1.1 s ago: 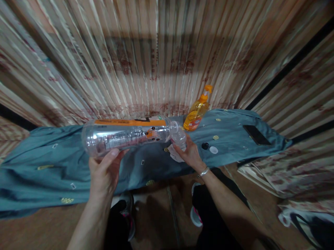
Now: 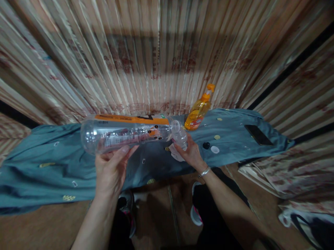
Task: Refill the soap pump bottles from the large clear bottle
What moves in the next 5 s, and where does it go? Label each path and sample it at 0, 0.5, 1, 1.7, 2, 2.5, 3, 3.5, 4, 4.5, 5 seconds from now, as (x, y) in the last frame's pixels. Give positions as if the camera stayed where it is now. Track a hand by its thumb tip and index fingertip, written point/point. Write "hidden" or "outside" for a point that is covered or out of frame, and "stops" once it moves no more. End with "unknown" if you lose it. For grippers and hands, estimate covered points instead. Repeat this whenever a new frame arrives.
left hand: (131, 144)/(115, 135) (134, 143)/(122, 141) (133, 143)/(122, 136) (135, 142)/(123, 135) (135, 142)/(124, 136) (137, 143)/(124, 137) (137, 143)/(124, 136) (137, 143)/(125, 138) (137, 142)/(125, 136) stops

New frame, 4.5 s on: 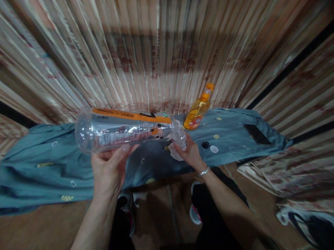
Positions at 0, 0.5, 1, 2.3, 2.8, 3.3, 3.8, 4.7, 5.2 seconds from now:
large clear bottle with orange label: (125, 129) (125, 128) (126, 128) (126, 126) (126, 126) (126, 126) (127, 126) (127, 123) (128, 122)

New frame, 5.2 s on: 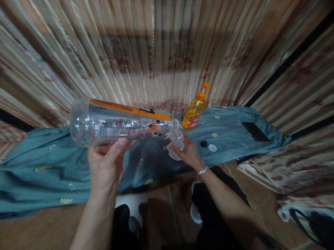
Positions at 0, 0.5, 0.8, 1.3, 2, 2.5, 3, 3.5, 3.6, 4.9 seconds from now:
left hand: (131, 137)/(120, 136) (129, 138)/(118, 141) (128, 139)/(116, 135) (129, 140)/(115, 137) (129, 140)/(115, 137) (129, 140)/(116, 137) (129, 139)/(113, 132) (130, 139)/(115, 136) stops

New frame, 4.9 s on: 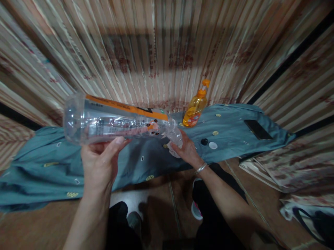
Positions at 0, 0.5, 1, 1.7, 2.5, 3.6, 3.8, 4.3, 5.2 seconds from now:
large clear bottle with orange label: (118, 120) (118, 119) (117, 118) (118, 118) (118, 116) (121, 112) (121, 111) (123, 110) (119, 109)
left hand: (129, 136)/(115, 132) (129, 135)/(115, 137) (129, 136)/(115, 133) (132, 134)/(115, 130) (134, 132)/(117, 130) (137, 129)/(118, 124) (138, 129)/(120, 129) (141, 128)/(123, 130) (143, 126)/(126, 124)

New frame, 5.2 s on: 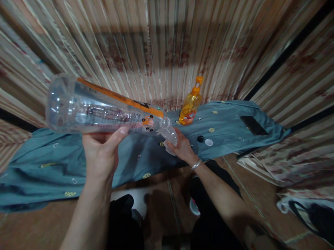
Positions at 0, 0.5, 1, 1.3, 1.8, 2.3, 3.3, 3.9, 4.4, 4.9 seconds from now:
large clear bottle with orange label: (108, 110) (108, 108) (111, 107) (112, 105) (113, 103) (113, 103) (114, 101) (112, 97) (112, 94) (110, 92)
left hand: (133, 125)/(117, 124) (133, 124)/(113, 112) (137, 124)/(115, 110) (137, 123)/(116, 110) (139, 121)/(119, 111) (138, 124)/(114, 108) (138, 122)/(118, 113) (139, 121)/(121, 114) (139, 121)/(120, 112) (140, 121)/(119, 109)

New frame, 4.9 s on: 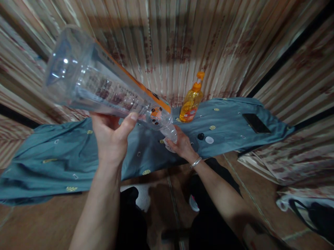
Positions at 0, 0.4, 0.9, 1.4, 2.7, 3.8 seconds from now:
large clear bottle with orange label: (110, 85) (108, 83) (107, 83) (106, 82) (129, 118) (125, 130)
left hand: (140, 115)/(119, 103) (140, 114)/(121, 104) (141, 115)/(119, 97) (141, 115)/(116, 95) (123, 119)/(122, 126) (123, 141)/(135, 133)

